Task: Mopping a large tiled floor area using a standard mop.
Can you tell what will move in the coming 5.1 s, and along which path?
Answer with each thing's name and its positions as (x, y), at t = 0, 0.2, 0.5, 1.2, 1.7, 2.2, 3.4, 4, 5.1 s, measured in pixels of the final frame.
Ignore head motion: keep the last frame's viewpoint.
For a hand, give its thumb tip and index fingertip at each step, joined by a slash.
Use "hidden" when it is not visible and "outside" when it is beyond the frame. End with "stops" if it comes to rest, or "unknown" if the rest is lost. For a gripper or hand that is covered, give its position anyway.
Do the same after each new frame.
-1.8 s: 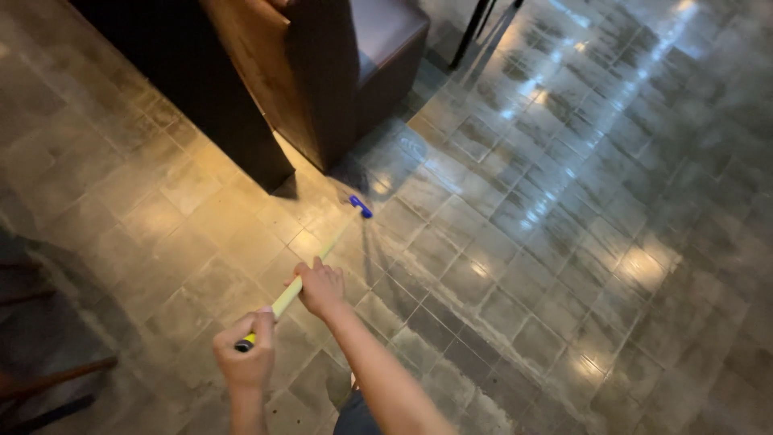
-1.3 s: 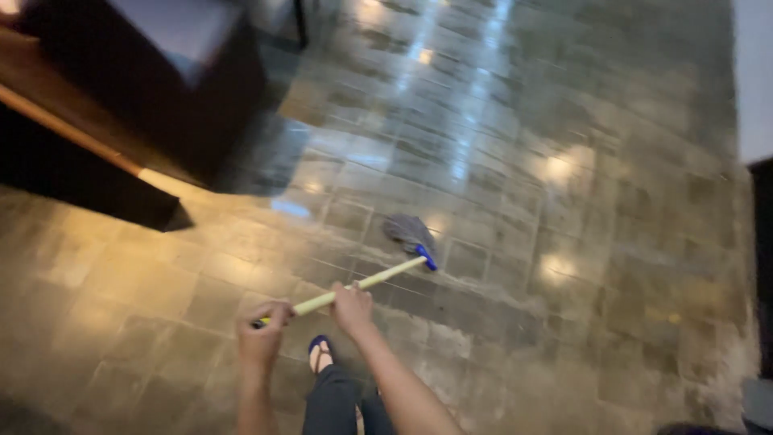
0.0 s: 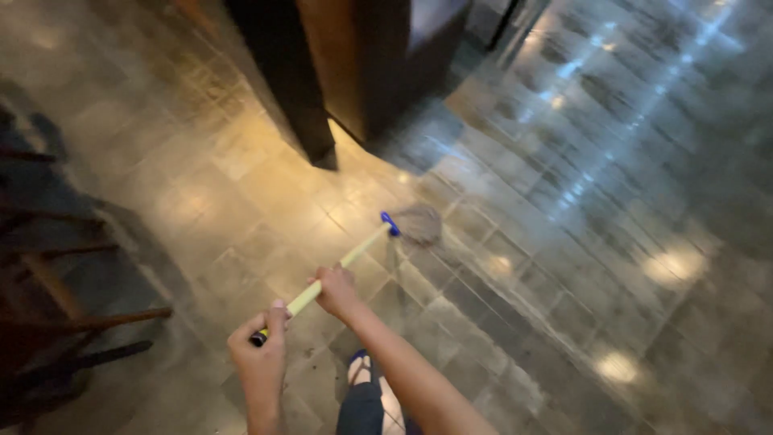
string mop with yellow handle and blue clamp: (358, 251) (286, 223) (283, 225) (525, 384) outside (419, 380) (287, 300) outside (250, 277)
left hand: (283, 306)/(290, 316) (228, 304)/(237, 309) (200, 302)/(208, 306) (454, 348)/(449, 365) outside (346, 419)/(345, 434) outside/(207, 423) outside outside
right hand: (310, 285)/(317, 284) (256, 276)/(263, 267) (242, 276)/(253, 269) (460, 366)/(466, 363) outside (364, 369)/(371, 372) (342, 389)/(346, 368) outside (275, 358)/(283, 342)

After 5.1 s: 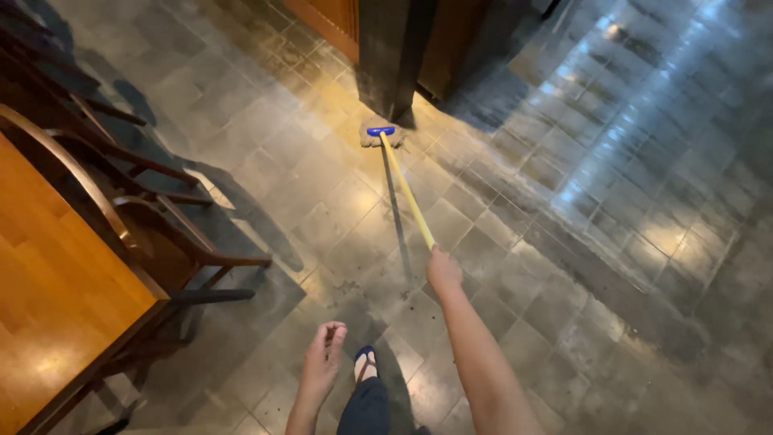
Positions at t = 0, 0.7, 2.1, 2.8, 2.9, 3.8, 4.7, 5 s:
string mop with yellow handle and blue clamp: (405, 187) (456, 366) (455, 359) (496, 304) (495, 342) (526, 410) outside outside
left hand: (339, 329)/(340, 325) (422, 434)/(421, 424) (423, 418)/(422, 410) (367, 394)/(368, 386) (388, 401)/(388, 392) (442, 421)/(441, 412) outside outside
right hand: (434, 258)/(436, 246) outside outside (500, 417)/(504, 397) outside outside outside outside

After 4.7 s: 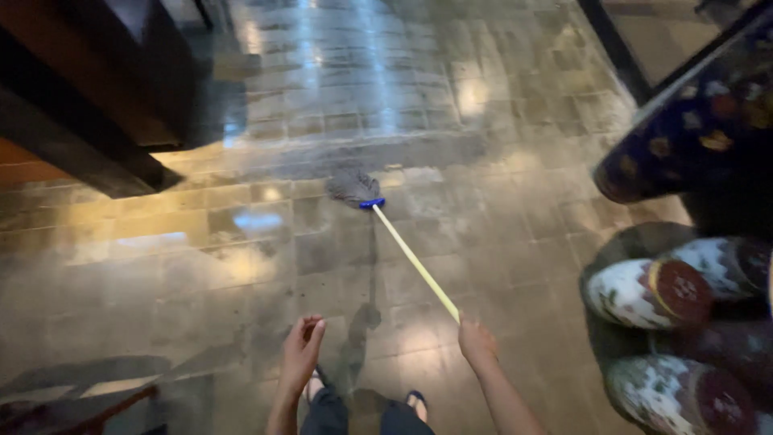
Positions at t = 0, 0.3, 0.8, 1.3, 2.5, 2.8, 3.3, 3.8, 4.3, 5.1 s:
string mop with yellow handle and blue clamp: (406, 250) (469, 302) (453, 228) (442, 173) (603, 150) (583, 154) (475, 205) (543, 216) (640, 200) (527, 256)
left hand: (320, 324)/(320, 321) (433, 328)/(431, 324) (424, 309)/(423, 306) (448, 217)/(440, 214) (592, 168)/(592, 174) (576, 171)/(575, 182) (469, 249)/(478, 256) (489, 257)/(496, 258) (643, 221)/(636, 233) (566, 322)/(566, 335)
right hand: (461, 324)/(465, 321) (532, 407)/(531, 397) (481, 287)/(482, 284) (438, 207)/(427, 210) (571, 187)/(570, 183) (541, 194)/(546, 200) (454, 252)/(452, 249) (512, 251)/(512, 246) (601, 239)/(600, 226) (520, 308)/(514, 303)

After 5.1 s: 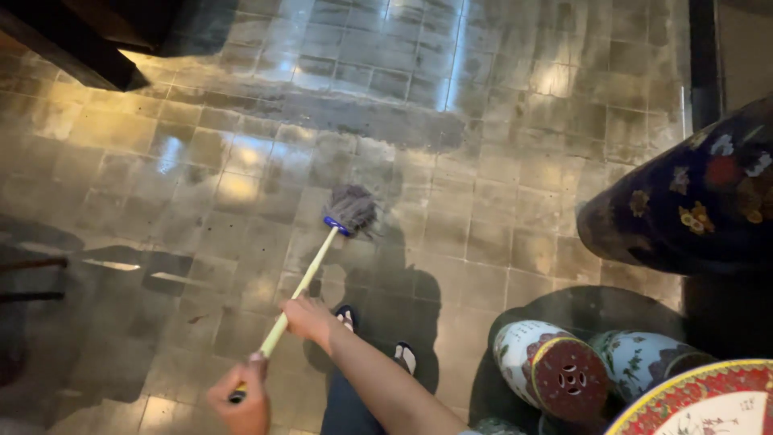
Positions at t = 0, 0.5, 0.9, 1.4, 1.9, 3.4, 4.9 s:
string mop with yellow handle and blue clamp: (310, 273) (484, 321) (477, 323) (215, 327) (191, 369) outside outside
left hand: (251, 359)/(246, 373) (414, 343)/(411, 346) (423, 367)/(408, 376) (113, 418)/(121, 431) outside outside outside
right hand: (285, 323)/(286, 316) (430, 336)/(439, 332) (436, 336)/(445, 333) (192, 366)/(209, 358) (163, 411)/(171, 397) outside outside

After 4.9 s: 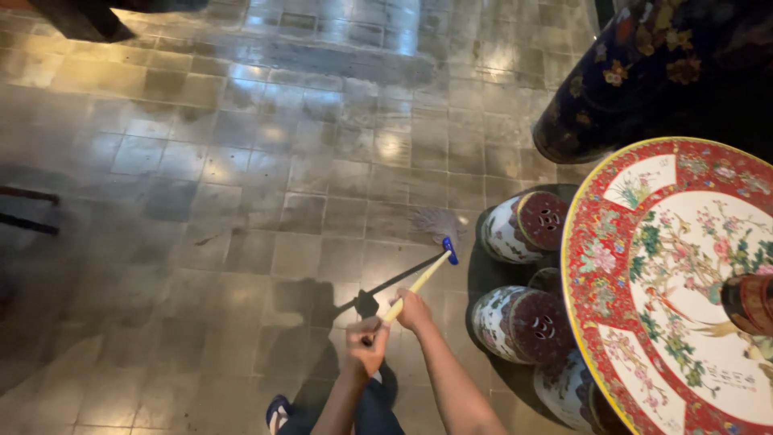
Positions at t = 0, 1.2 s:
string mop with yellow handle and blue clamp: (420, 282) (200, 343)
left hand: (386, 324)/(382, 339) outside
right hand: (390, 300)/(397, 299) (160, 391)/(164, 385)

